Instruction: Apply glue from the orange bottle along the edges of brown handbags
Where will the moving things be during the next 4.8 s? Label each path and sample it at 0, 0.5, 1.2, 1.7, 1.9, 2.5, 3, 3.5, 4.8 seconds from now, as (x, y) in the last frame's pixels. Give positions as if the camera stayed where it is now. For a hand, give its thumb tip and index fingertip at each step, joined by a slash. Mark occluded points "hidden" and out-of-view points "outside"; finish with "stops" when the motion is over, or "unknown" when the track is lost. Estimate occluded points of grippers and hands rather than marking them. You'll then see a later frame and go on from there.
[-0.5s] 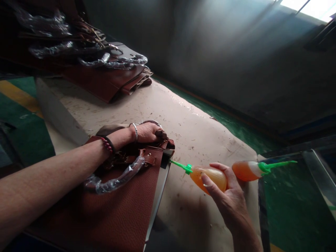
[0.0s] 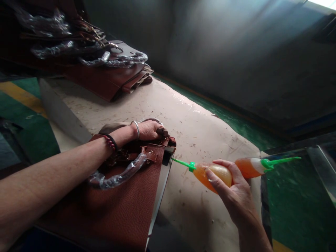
brown leather handbag with plastic-wrapped handles: (118, 193) (117, 192) (117, 192) (117, 192) (119, 190) (119, 191) (119, 190) (117, 191) (121, 152)
orange glue bottle with green nozzle: (211, 177) (213, 166) (213, 165) (208, 174) (210, 171) (208, 193) (210, 190) (207, 199) (203, 180)
left hand: (163, 140)/(162, 141) (162, 140)/(161, 141) (163, 141)/(163, 141) (162, 141)/(162, 142) (160, 140)/(163, 142) (160, 140)/(161, 143) (161, 139)/(161, 141) (159, 135)/(160, 137) (153, 95)/(160, 96)
right hand: (207, 167)/(212, 164) (207, 168)/(215, 155) (206, 167)/(213, 155) (204, 170)/(208, 162) (206, 168)/(209, 161) (205, 184)/(204, 175) (205, 187)/(208, 176) (202, 197)/(202, 183) (196, 182)/(205, 167)

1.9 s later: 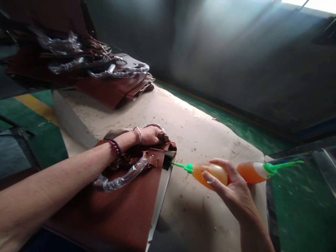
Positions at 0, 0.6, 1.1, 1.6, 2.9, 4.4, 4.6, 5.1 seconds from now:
brown leather handbag with plastic-wrapped handles: (122, 195) (122, 196) (122, 194) (119, 195) (124, 156) (108, 185) (95, 205) (60, 246)
orange glue bottle with green nozzle: (209, 176) (209, 198) (210, 194) (207, 204) (203, 185) (195, 193) (195, 196) (195, 199)
left hand: (161, 144)/(164, 147) (161, 144)/(162, 147) (162, 144)/(162, 146) (160, 140)/(161, 142) (152, 105)/(158, 105) (138, 135)/(139, 129) (120, 164)/(133, 139) unknown
right hand: (205, 172)/(209, 165) (204, 188)/(205, 180) (205, 191)/(208, 180) (202, 201)/(203, 188) (196, 186)/(205, 172) (190, 191)/(195, 180) stops

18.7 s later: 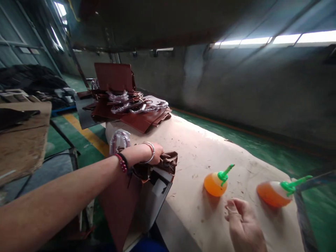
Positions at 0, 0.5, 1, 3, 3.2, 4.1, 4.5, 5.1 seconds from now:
brown leather handbag with plastic-wrapped handles: (135, 197) (140, 193) (143, 188) (142, 192) stops
orange glue bottle with green nozzle: (215, 184) (214, 182) (212, 186) (212, 177) (209, 174) (207, 170) (207, 170) (206, 168)
left hand: (157, 164)/(159, 162) (166, 158)/(167, 155) (169, 158)/(167, 157) stops
right hand: (227, 199)/(224, 202) (209, 184)/(218, 181) (220, 185)/(217, 175) (210, 175)/(218, 170) (204, 172)/(213, 167) (203, 170)/(211, 163) stops

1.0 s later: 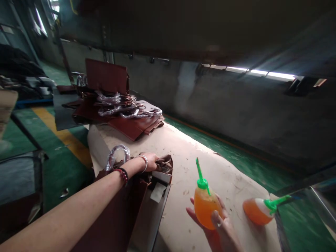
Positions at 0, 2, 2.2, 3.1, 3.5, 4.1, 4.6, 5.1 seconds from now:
brown leather handbag with plastic-wrapped handles: (129, 206) (126, 211) (125, 212) (128, 211) (129, 211) (128, 211) (127, 214) (125, 221)
orange glue bottle with green nozzle: (207, 206) (207, 195) (203, 191) (202, 187) (201, 188) (201, 185) (201, 193) (200, 204)
right hand: (215, 207)/(210, 192) (204, 193)/(210, 186) (198, 190)/(206, 182) (197, 187)/(204, 179) (196, 188)/(203, 179) (197, 186)/(204, 178) (195, 194)/(203, 185) (195, 203)/(201, 193)

